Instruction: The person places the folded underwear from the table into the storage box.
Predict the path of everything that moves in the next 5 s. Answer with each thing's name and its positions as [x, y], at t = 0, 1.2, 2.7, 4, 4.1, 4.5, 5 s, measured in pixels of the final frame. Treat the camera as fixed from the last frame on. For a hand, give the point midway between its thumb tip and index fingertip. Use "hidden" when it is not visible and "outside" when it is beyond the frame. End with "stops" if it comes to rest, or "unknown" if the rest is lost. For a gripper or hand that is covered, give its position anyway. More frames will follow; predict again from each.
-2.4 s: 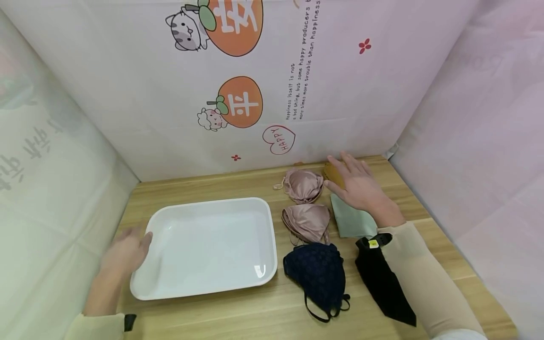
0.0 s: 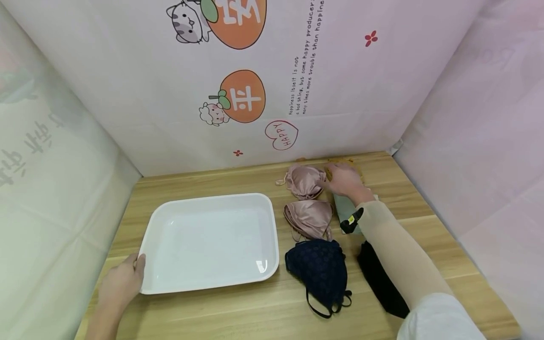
pale pink folded bra: [305, 180] [305, 180] [303, 180] [296, 171] [295, 170] [290, 169] [279, 170]
right hand: [326, 174] [317, 177] [315, 180] [313, 172] [313, 171] [307, 171] [299, 171]

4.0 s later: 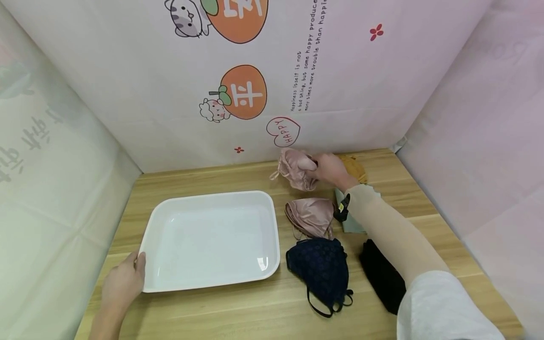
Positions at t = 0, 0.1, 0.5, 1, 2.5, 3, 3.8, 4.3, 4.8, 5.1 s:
pale pink folded bra: [298, 169] [297, 168] [292, 167] [281, 168] [231, 185] [218, 192] [202, 203] [196, 210] [193, 218] [191, 222]
right hand: [315, 170] [315, 169] [309, 169] [301, 169] [253, 184] [239, 190] [224, 201] [217, 208] [213, 215] [209, 220]

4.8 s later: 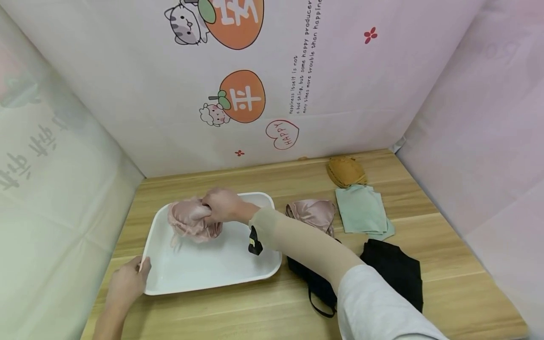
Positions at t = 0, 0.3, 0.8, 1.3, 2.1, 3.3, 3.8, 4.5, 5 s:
pale pink folded bra: [195, 220] [192, 224] [191, 232] stops
right hand: [214, 217] [210, 222] [207, 229] [197, 226] [198, 228] [198, 231] [197, 229] [200, 221] [200, 216]

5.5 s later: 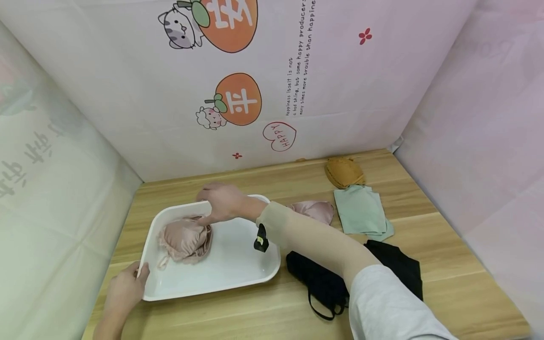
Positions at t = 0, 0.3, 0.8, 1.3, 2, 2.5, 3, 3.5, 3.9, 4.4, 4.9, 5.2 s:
right hand: [202, 212] [204, 209] [211, 203] [222, 196] [241, 184] [255, 178] [269, 172] [285, 167] [297, 165] [310, 163] [321, 160] [328, 158]

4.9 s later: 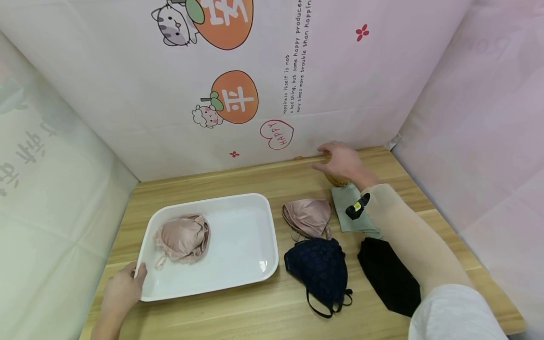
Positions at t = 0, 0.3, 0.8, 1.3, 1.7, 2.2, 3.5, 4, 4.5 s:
right hand: [319, 158] [326, 157] [337, 157] [347, 160] [350, 161] [355, 164] [353, 175] stops

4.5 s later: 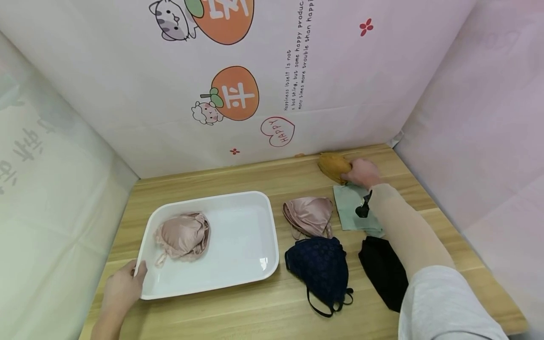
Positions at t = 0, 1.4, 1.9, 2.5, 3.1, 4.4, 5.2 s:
mustard yellow folded bra: [337, 167] [326, 158] [320, 156] [309, 155] [298, 156] [276, 163] [259, 168]
right hand: [351, 174] [341, 166] [336, 166] [325, 163] [316, 164] [297, 168] [279, 172]

